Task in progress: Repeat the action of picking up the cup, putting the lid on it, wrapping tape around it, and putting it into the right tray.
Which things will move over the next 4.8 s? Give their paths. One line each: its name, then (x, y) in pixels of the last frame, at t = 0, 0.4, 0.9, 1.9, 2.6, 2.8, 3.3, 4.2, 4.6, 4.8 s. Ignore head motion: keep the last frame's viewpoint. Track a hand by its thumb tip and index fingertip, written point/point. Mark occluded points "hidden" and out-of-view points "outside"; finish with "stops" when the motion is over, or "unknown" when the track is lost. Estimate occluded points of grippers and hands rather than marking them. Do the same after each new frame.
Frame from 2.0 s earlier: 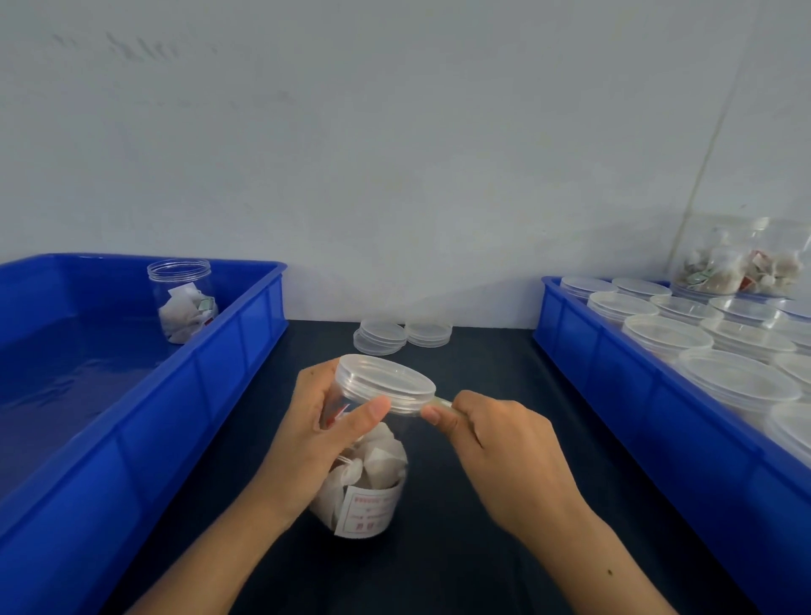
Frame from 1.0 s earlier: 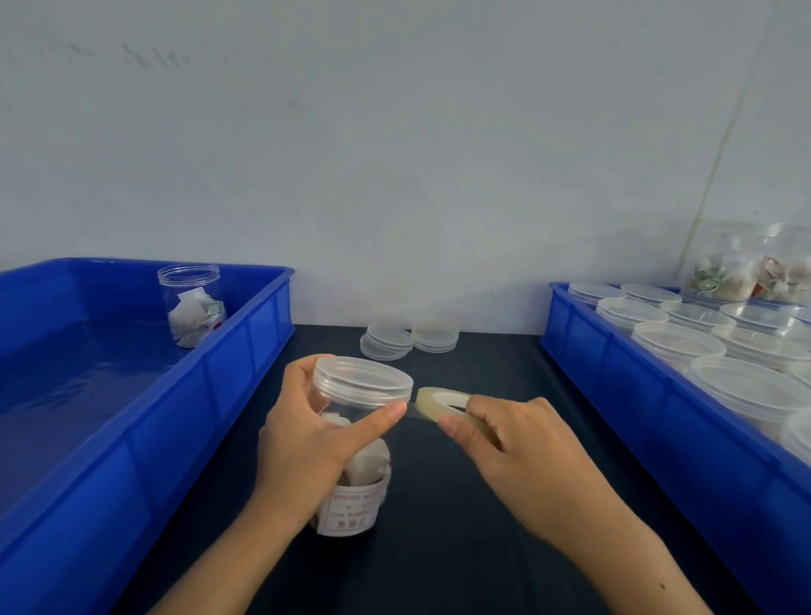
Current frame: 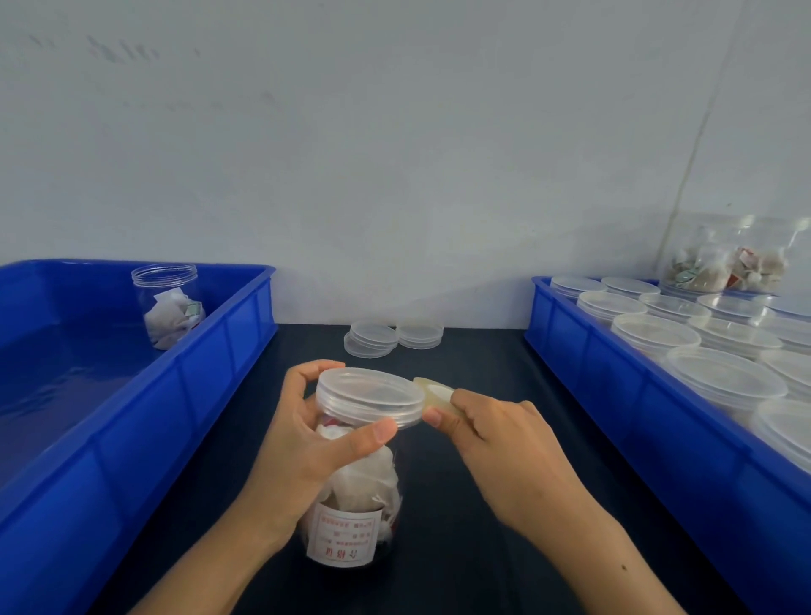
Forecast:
clear lidded jar of tea bags: (359, 469) (360, 468) (357, 447) (329, 450) (354, 471) (355, 465) (357, 458) (322, 455) stops
roll of clear tape: (441, 398) (437, 412) (427, 415) (441, 423) (456, 423) (454, 424) (435, 427) (416, 418) (435, 420) (429, 418)
left hand: (397, 462)/(353, 364) (401, 457)/(350, 370) (379, 399)/(340, 343) (367, 416)/(331, 357) (365, 453)/(349, 364) (368, 406)/(359, 375) (341, 377)/(322, 330) (367, 410)/(331, 356) (353, 436)/(339, 358) (345, 438)/(339, 360)
right hand: (426, 405)/(453, 436) (420, 403)/(455, 444) (405, 405)/(452, 454) (409, 400)/(453, 433) (408, 405)/(447, 437) (411, 408)/(444, 441) (401, 410)/(427, 441) (394, 423)/(428, 444) (404, 415)/(448, 434) (397, 415)/(440, 432)

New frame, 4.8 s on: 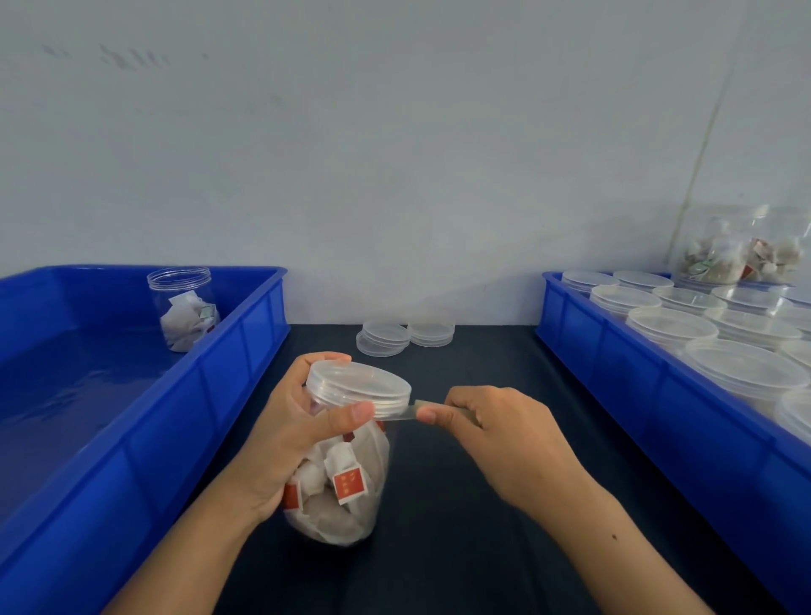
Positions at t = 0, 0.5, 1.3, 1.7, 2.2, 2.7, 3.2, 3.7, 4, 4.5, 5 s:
clear lidded jar of tea bags: (345, 454) (351, 460) (368, 444) (366, 448) (349, 439) (357, 449) (365, 450) (360, 447) (362, 447) (361, 440) (360, 435)
roll of clear tape: (450, 413) (444, 410) (436, 429) (432, 424) (427, 418) (453, 401) (445, 417) (441, 415) (438, 417) (436, 422) (434, 426)
left hand: (372, 434)/(358, 358) (376, 442)/(362, 359) (362, 376)/(385, 352) (436, 433)/(363, 353) (420, 422)/(342, 352) (416, 435)/(361, 356) (421, 430)/(356, 354) (414, 434)/(353, 355) (413, 438)/(346, 349) (434, 444)/(359, 355) (433, 442)/(363, 354)
right hand: (420, 411)/(460, 428) (419, 408)/(452, 426) (430, 394)/(448, 436) (430, 410)/(442, 439) (426, 413)/(454, 438) (423, 407)/(449, 431) (428, 403)/(451, 443) (424, 411)/(454, 435) (424, 411)/(445, 439) (421, 413)/(439, 447) (413, 415)/(431, 461)

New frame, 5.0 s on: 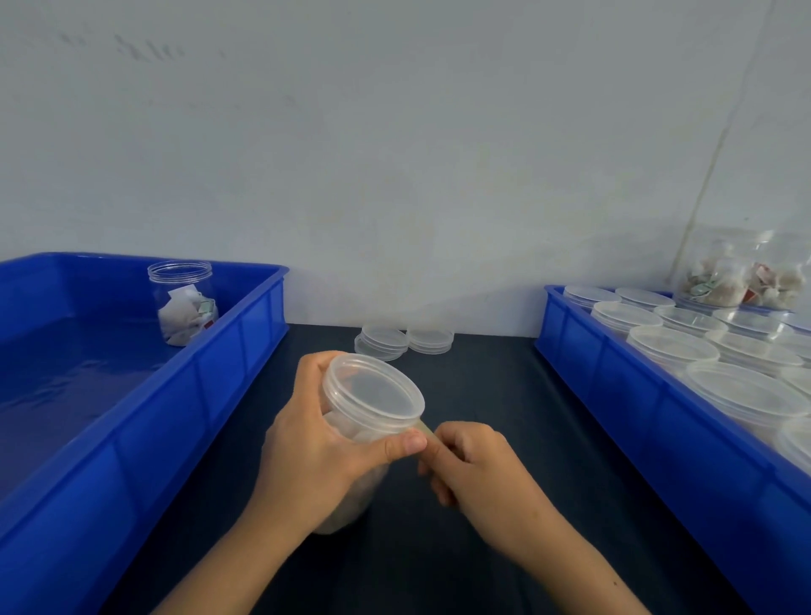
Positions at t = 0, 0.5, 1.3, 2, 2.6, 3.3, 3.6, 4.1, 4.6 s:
clear lidded jar of tea bags: (355, 441) (356, 439) (364, 416) (391, 427) (363, 400) (365, 414) (360, 414) (357, 413) (357, 422)
roll of clear tape: (430, 436) (427, 442) (429, 434) (591, 368) (449, 390) (427, 444) (444, 445) (441, 446) (462, 457)
left hand: (429, 453)/(362, 358) (424, 460)/(370, 365) (431, 451)/(358, 353) (470, 494)/(381, 347) (439, 444)/(345, 339) (432, 453)/(349, 352) (416, 453)/(343, 358) (414, 453)/(343, 359) (409, 465)/(353, 351)
right hand: (409, 424)/(425, 471) (408, 442)/(419, 477) (416, 432)/(436, 469) (583, 363)/(568, 393) (445, 396)/(455, 429) (406, 431)/(414, 449) (400, 445)/(419, 474) (390, 455)/(414, 482) (387, 453)/(392, 395)

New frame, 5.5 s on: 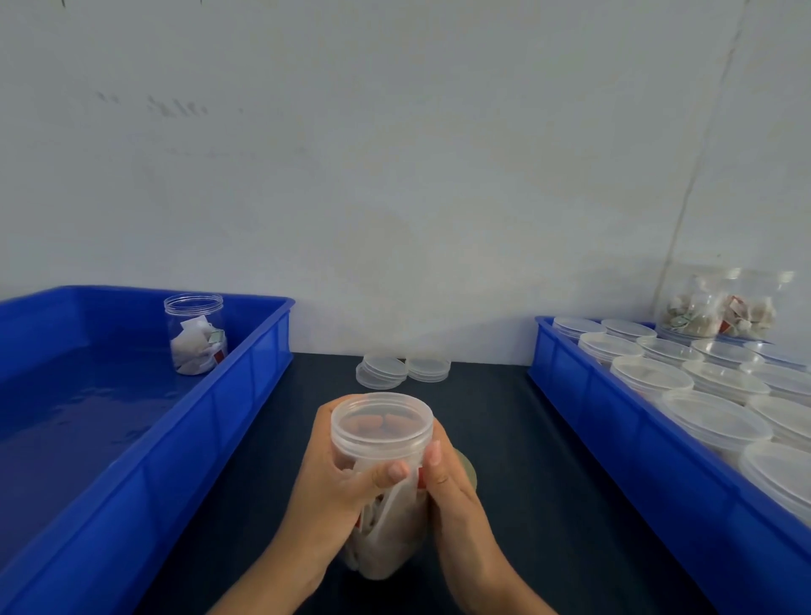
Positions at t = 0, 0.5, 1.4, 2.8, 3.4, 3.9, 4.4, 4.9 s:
clear lidded jar of tea bags: (381, 487) (385, 491) (435, 477) (683, 349) (627, 306) (622, 289) (587, 288) (593, 288)
left hand: (424, 485)/(382, 400) (424, 490)/(384, 405) (461, 526)/(422, 417) (699, 374)/(632, 317) (633, 330)/(601, 295) (632, 315)/(598, 289) (591, 307)/(560, 289) (602, 315)/(553, 295)
right hand: (417, 430)/(391, 402) (406, 443)/(385, 410) (488, 408)/(467, 391) (641, 331)/(693, 316) (602, 293)/(626, 299) (598, 290)/(630, 285) (573, 287)/(597, 279) (581, 296)/(625, 292)

